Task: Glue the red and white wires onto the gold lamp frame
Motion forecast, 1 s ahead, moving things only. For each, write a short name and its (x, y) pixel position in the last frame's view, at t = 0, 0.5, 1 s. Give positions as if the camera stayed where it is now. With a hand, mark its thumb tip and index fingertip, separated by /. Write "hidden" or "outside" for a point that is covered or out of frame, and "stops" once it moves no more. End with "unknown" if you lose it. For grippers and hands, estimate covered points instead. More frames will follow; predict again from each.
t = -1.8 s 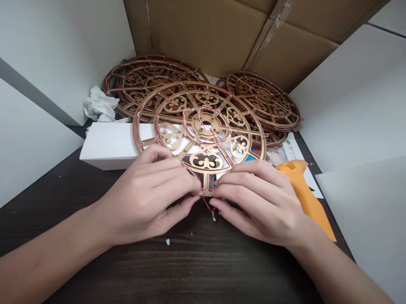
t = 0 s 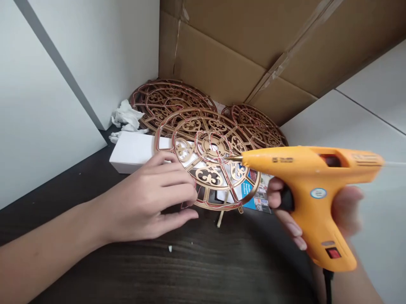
orange hot glue gun: (315, 186) (278, 202) (270, 197)
left hand: (196, 209)/(192, 210) (191, 201)/(178, 207) (190, 202)/(179, 206)
right hand: (345, 187)/(273, 189) (295, 190)/(241, 214) (286, 187)/(240, 207)

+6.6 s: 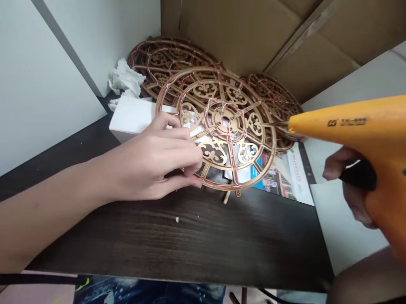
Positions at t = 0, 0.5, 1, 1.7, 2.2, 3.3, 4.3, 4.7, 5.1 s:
round gold lamp frame with red and white wires: (225, 121) (226, 120) (216, 123) (214, 123) (214, 124) (219, 123) (220, 123) (224, 121) (228, 122)
left hand: (202, 178)/(183, 178) (194, 177)/(191, 182) (195, 177)/(190, 183) (190, 176)/(188, 184) (190, 176)/(189, 185) (192, 175)/(188, 184) (196, 175)/(193, 182) (197, 176)/(192, 182) (199, 176)/(198, 182)

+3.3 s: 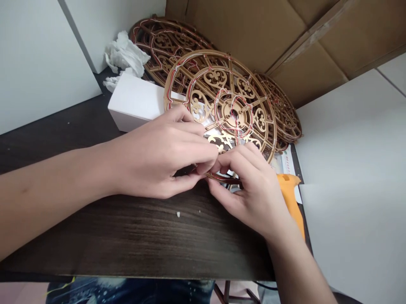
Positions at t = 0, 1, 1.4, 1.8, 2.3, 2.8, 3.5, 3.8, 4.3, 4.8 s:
round gold lamp frame with red and white wires: (233, 114) (234, 114) (238, 112) (242, 114) (245, 114) (246, 113) (244, 110) (244, 111) (240, 111) (237, 113)
orange hot glue gun: (291, 196) (291, 196) (291, 196) (291, 196) (291, 196) (291, 196) outside (304, 169) (296, 180) (287, 179)
left hand: (200, 167)/(196, 176) (204, 168)/(201, 174) (205, 168)/(201, 174) (208, 168)/(207, 174) (205, 170)/(215, 176) (205, 168)/(220, 175) (207, 171)/(216, 178) (202, 171)/(204, 179) (202, 168)/(200, 180) (206, 164)/(204, 179)
right hand: (215, 173)/(217, 176) (212, 181)/(218, 173) (214, 179)/(215, 177) (218, 179)/(217, 178) (224, 178)/(216, 177) (319, 205)/(317, 198) outside/(316, 199) (310, 169)/(258, 183) (307, 181)/(260, 188) (305, 188)/(265, 174)

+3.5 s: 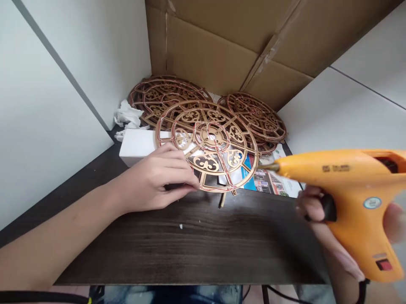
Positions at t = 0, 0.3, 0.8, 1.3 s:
orange hot glue gun: (363, 191) (269, 170) (272, 179) (256, 181)
left hand: (194, 186)/(201, 191) (191, 187)/(194, 193) (192, 184)/(192, 194) (193, 181)/(196, 192)
right hand: (379, 182)/(297, 193) (277, 168)/(246, 188) (285, 178)/(253, 192) (277, 185)/(247, 179)

